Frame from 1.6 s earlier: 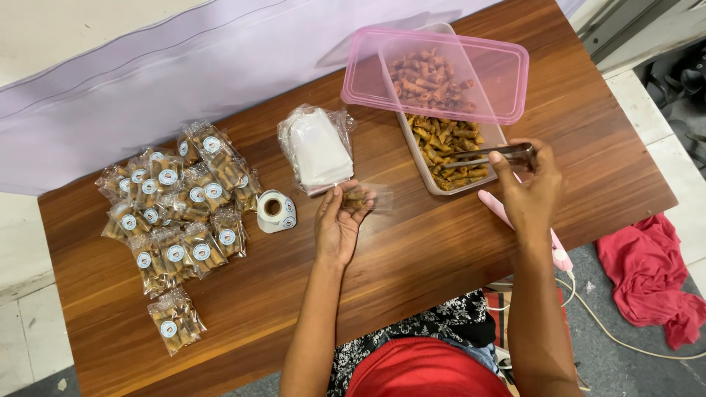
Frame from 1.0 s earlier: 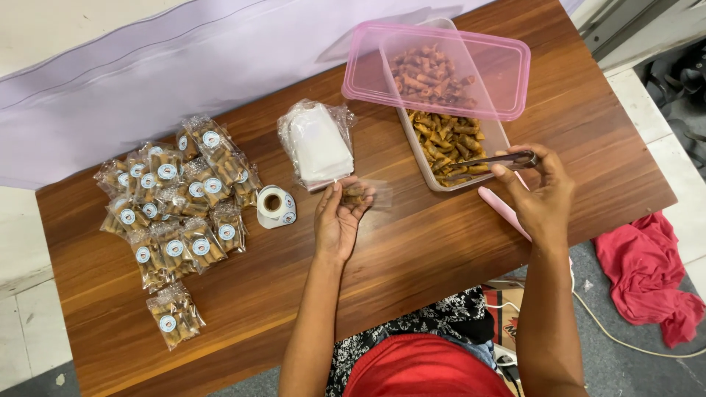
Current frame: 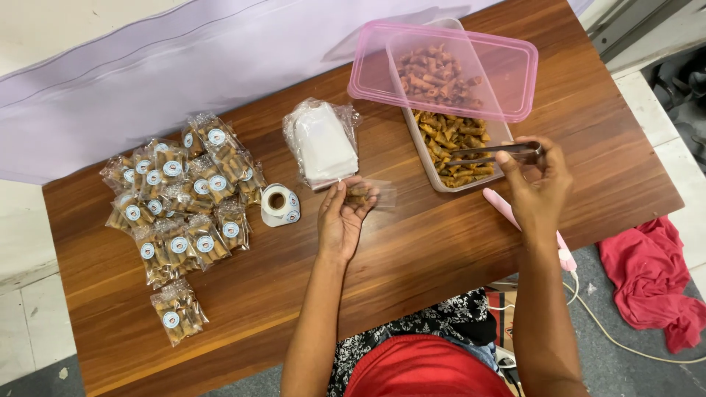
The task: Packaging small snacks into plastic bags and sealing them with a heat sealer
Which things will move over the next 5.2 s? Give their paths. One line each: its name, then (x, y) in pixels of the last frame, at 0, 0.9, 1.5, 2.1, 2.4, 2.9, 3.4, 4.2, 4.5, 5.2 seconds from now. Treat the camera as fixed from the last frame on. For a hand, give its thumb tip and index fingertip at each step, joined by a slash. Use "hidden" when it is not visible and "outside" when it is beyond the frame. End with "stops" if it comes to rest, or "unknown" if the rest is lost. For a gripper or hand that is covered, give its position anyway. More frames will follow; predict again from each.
metal tongs: (495, 154) (531, 168) (432, 187) (424, 195) (408, 196) (415, 192) (416, 192) (411, 197) (436, 198) (537, 168)
small golden snack roll: hidden (469, 164) (373, 186) (363, 186) (362, 187) (364, 189) hidden hidden hidden hidden
right hand: (501, 153)/(525, 140) (545, 167)/(569, 158) (441, 192)/(463, 181) (429, 201)/(453, 192) (414, 199)/(434, 192) (422, 195)/(442, 187) (422, 194)/(443, 184) (414, 207)/(439, 188) (437, 206)/(466, 188) (530, 172)/(569, 165)

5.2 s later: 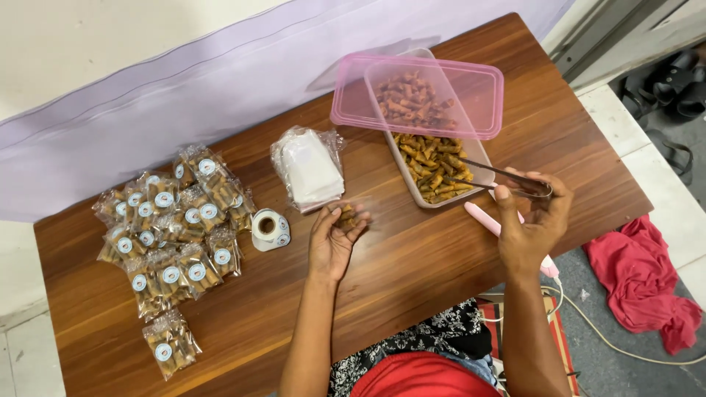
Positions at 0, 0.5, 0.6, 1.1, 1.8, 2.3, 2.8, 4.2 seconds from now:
metal tongs: (504, 181) (494, 168) (491, 169) (471, 176) (455, 180) (446, 183) (468, 179) (495, 175)
right hand: (498, 185)/(533, 176) (485, 174)/(513, 165) (478, 176)/(505, 165) (454, 181)/(473, 166) (448, 183)/(469, 173) (442, 183)/(460, 175) (459, 181)/(485, 174) (504, 172)/(523, 164)

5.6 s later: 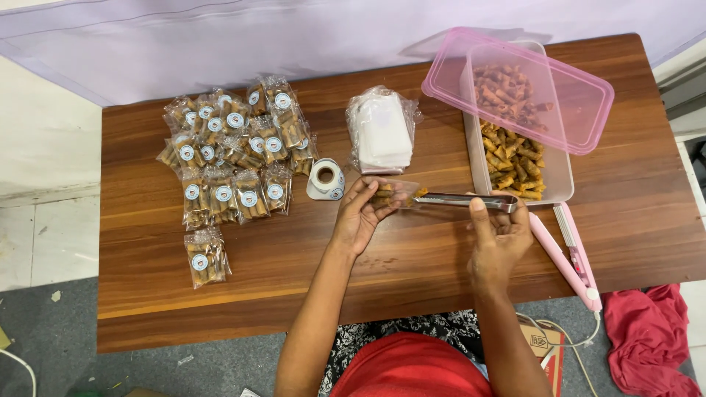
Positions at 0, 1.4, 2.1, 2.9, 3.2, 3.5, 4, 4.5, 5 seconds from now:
metal tongs: (466, 201) (453, 197) (458, 200) (450, 201) (456, 198) (455, 198) (477, 203) (463, 198) (461, 197)
small clear unlabelled snack bag: (395, 194) (399, 201) (400, 200) (400, 200) (401, 203) (403, 202) (402, 199) (404, 205) (402, 199)
small golden snack roll: (420, 193) (401, 197) hidden hidden hidden hidden hidden hidden hidden
left hand: (376, 182)/(383, 180) (392, 196)/(392, 185) (397, 199)/(388, 186) (400, 200)/(390, 186) (404, 202)/(400, 187) (398, 198)/(400, 184) (394, 197)/(398, 184) (401, 204)/(401, 189) (400, 200)/(392, 182)
right hand: (476, 198)/(496, 193) (461, 199)/(486, 191) (466, 201)/(489, 194) (462, 200)/(483, 195) (463, 196)/(485, 188) (461, 195)/(485, 186) (484, 203)/(511, 197) (472, 197)/(495, 190) (472, 192)/(490, 189)

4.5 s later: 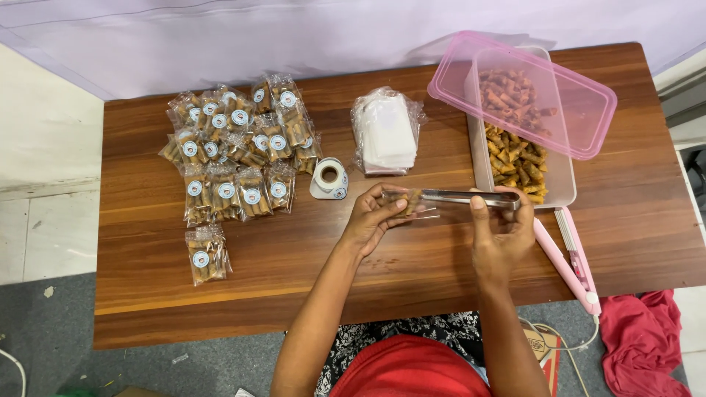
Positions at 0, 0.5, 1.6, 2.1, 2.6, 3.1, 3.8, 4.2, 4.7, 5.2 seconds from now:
right hand: (478, 198)/(501, 191) (478, 193)/(496, 190) (473, 178)/(491, 166) (473, 196)/(492, 189) (483, 196)/(505, 190) (485, 198)/(506, 191) (467, 193)/(485, 179) (487, 183)/(506, 169) (482, 189)/(501, 180) (473, 191)/(489, 183)

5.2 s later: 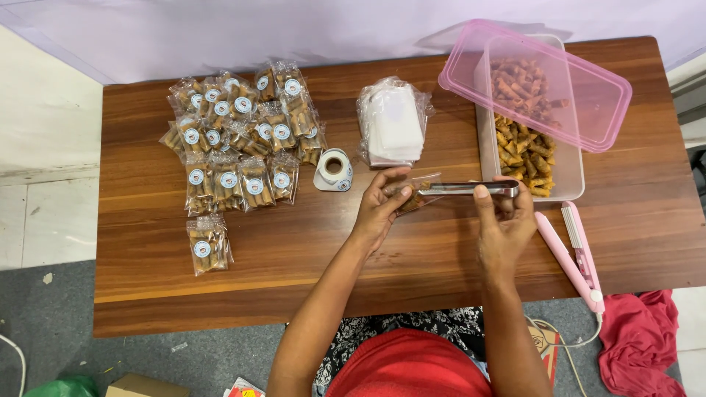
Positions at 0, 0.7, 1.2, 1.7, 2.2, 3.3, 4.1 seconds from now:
metal tongs: (468, 189) (472, 183) (480, 180) (469, 182) (469, 188) (473, 184) (469, 188)
left hand: (410, 188)/(406, 168) (419, 195)/(420, 174) (418, 196)/(420, 178) (418, 200)/(417, 184) (417, 195)/(415, 180) stops
right hand: (482, 185)/(499, 176) (483, 176)/(500, 161) (496, 175)/(514, 164) (482, 181)/(502, 165) (482, 189)/(503, 175) (489, 186)/(505, 178) (473, 197)/(503, 180)

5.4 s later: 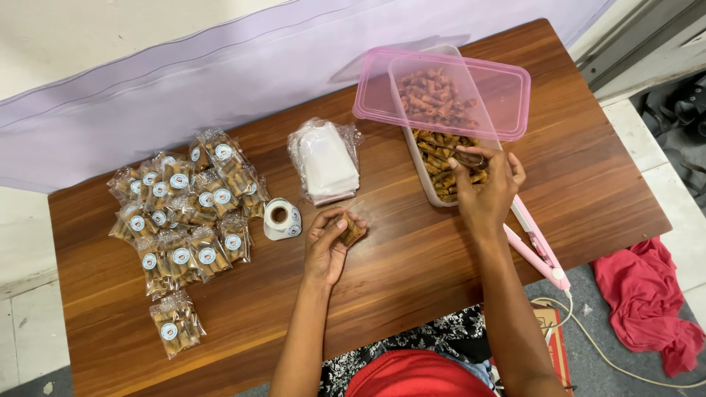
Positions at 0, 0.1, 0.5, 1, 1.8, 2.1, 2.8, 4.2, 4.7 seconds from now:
metal tongs: (464, 157) (468, 158) (506, 161) (473, 182) (412, 203) (406, 208) (411, 194) (397, 209) (393, 213)
small golden snack roll: hidden hidden (458, 146) (419, 178) (366, 204) (361, 218) (357, 216) hidden hidden
right hand: (450, 161)/(471, 154) (455, 160)/(477, 154) (508, 163)/(534, 159) (485, 185)/(508, 179) (421, 202)/(440, 191) (413, 204)/(432, 190) (416, 192)/(435, 177) (401, 209)/(418, 191) (398, 214)/(415, 196)

